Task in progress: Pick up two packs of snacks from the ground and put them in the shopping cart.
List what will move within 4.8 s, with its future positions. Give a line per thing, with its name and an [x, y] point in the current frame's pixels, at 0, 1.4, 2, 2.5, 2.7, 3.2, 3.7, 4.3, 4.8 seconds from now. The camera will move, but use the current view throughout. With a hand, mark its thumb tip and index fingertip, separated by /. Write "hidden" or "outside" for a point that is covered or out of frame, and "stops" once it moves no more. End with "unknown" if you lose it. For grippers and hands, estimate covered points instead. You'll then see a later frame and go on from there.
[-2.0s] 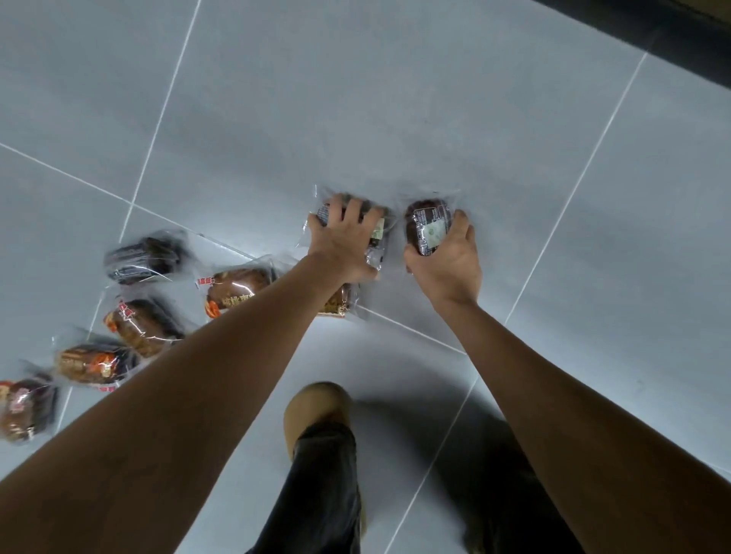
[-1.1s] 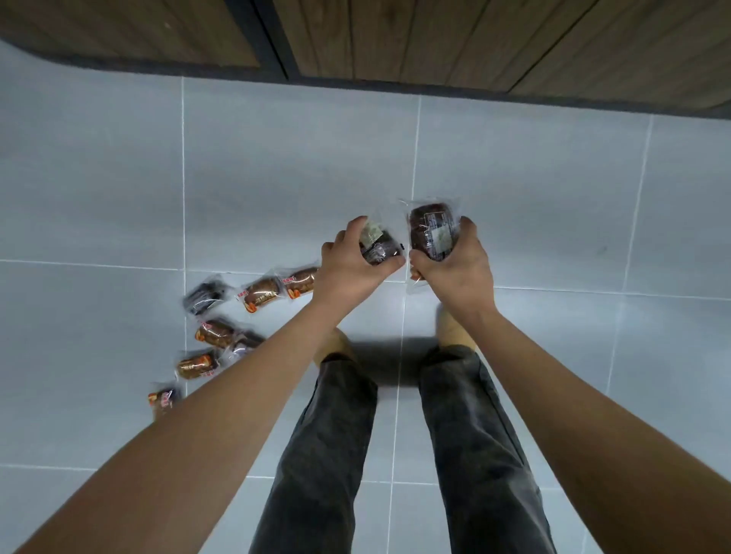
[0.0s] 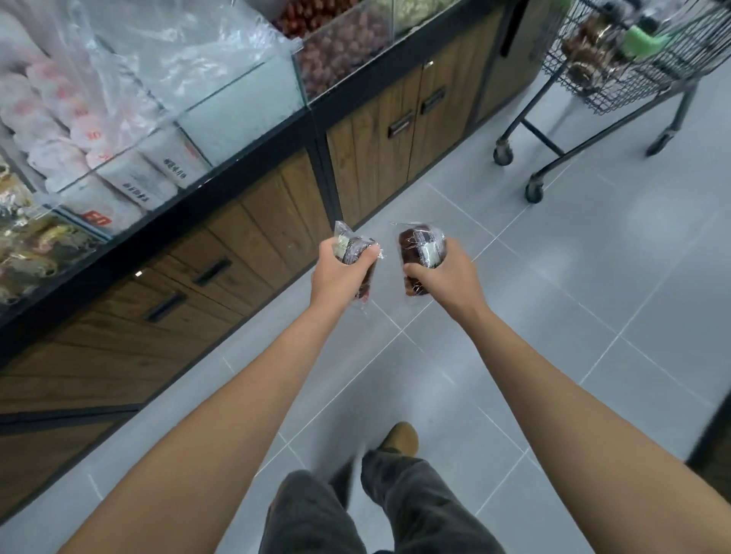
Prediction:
dark snack pack in clear wrapper: [358, 258] outside outside outside outside [605, 32] hidden hidden hidden
dark snack pack with white label: [420, 254] outside outside outside outside [626, 27] [647, 5] hidden hidden
left hand: [379, 245]/[350, 241] outside outside outside outside [612, 15]/[591, 40] outside outside [730, 92]/[692, 121]
right hand: [407, 266]/[425, 247] outside outside outside outside [626, 25]/[626, 24] outside outside outside/[716, 56]

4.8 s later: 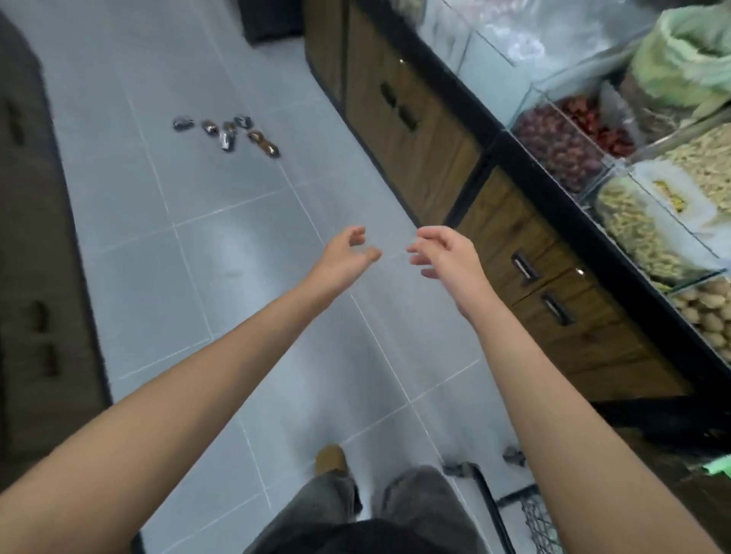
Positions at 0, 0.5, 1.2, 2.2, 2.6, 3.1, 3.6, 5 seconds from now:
brown cake pack with orange print: [257, 138] [257, 138] [257, 138] [257, 138] [257, 138] [257, 138] [258, 137] [276, 4]
brown cake pack with orange print: [270, 148] [270, 148] [270, 148] [270, 148] [270, 148] [270, 148] [269, 149] [285, 24]
left hand: [379, 247]/[366, 227] [247, 136]/[238, 130] [149, 36]/[143, 39] outside [215, 3]/[217, 8] [245, 110]/[250, 107] [254, 142]/[264, 134] [279, 4]/[283, 8]
right hand: [415, 245]/[414, 236] [269, 122]/[266, 117] [172, 25]/[169, 23] outside [231, 11]/[229, 10] [259, 111]/[263, 112] [267, 152]/[275, 146] [273, 21]/[288, 29]

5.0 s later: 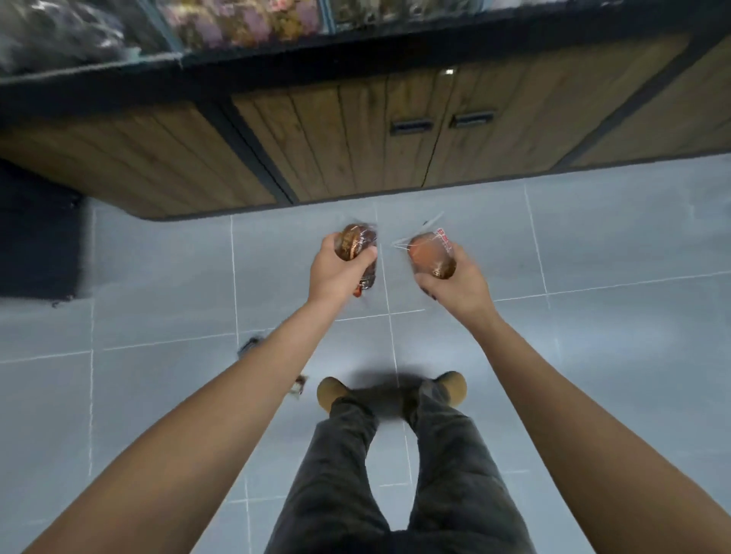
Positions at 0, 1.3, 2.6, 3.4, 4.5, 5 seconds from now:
brown cake pack with orange print: [358, 254] outside outside outside outside outside
brown cake pack with orange print: [431, 255] outside outside outside outside hidden
left hand: [375, 247]/[352, 240] outside outside outside outside outside
right hand: [414, 276]/[430, 252] outside outside outside outside outside

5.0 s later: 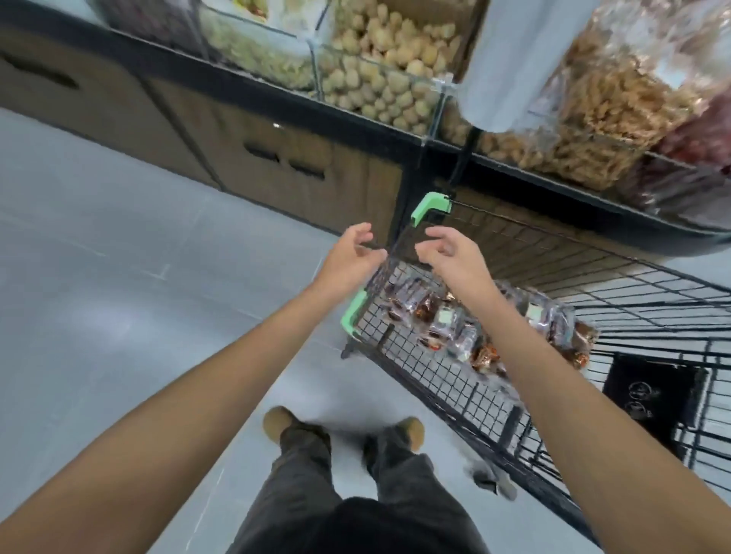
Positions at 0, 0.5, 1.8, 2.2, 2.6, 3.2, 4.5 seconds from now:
left hand: [384, 252]/[370, 229] [49, 235]/[43, 218] outside outside outside outside outside
right hand: [418, 248]/[422, 232] [83, 211]/[92, 194] outside outside outside outside outside

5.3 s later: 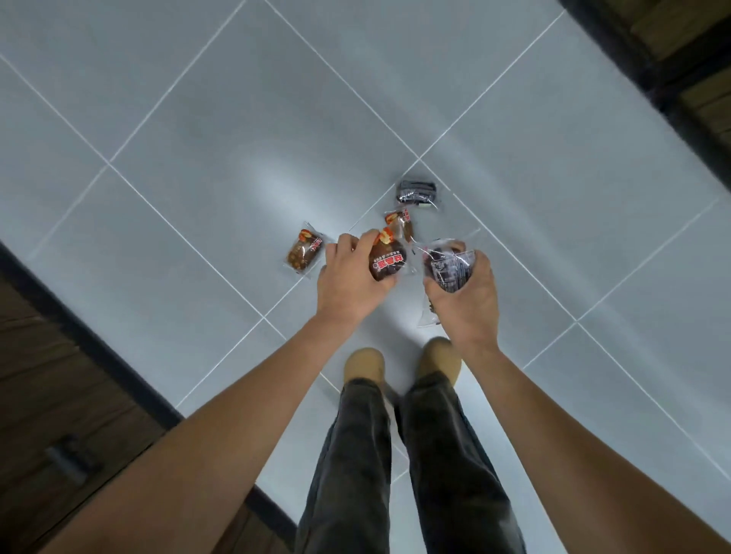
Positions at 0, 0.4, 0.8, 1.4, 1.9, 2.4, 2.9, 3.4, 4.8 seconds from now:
brown cake pack with red label: [385, 256] [644, 252] hidden hidden hidden hidden hidden hidden outside
dark snack pack with printed wrapper: [449, 271] outside hidden hidden hidden hidden hidden hidden outside
left hand: [398, 274]/[378, 231] [718, 338]/[601, 196] unknown
right hand: [419, 276]/[460, 251] outside unknown

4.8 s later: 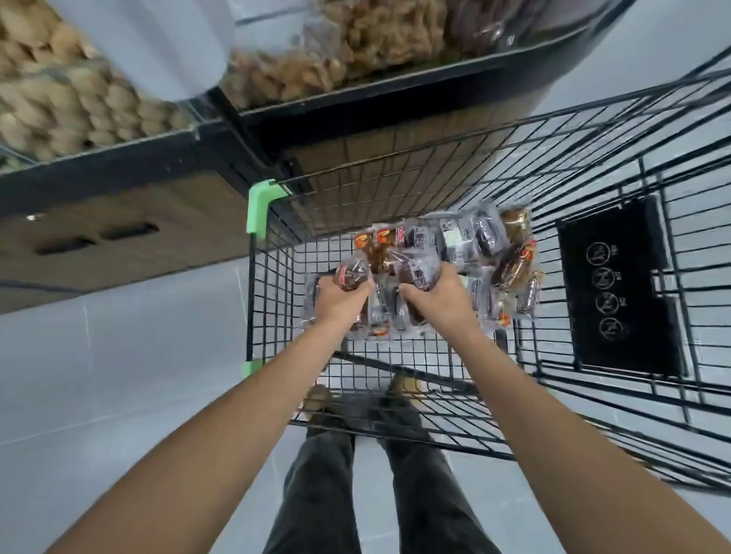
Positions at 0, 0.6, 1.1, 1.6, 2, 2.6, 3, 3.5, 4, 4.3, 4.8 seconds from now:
brown cake pack with red label: [353, 281] [338, 293] [315, 345] hidden hidden hidden hidden hidden hidden hidden hidden
dark snack pack with printed wrapper: [417, 281] [398, 296] hidden hidden hidden hidden hidden hidden hidden hidden hidden
left hand: [377, 281]/[350, 282] [353, 305]/[339, 301] [232, 326]/[211, 304] outside outside outside outside outside outside outside outside
right hand: [399, 286]/[426, 280] [385, 294]/[410, 269] [281, 308]/[286, 274] outside outside outside outside outside outside outside outside

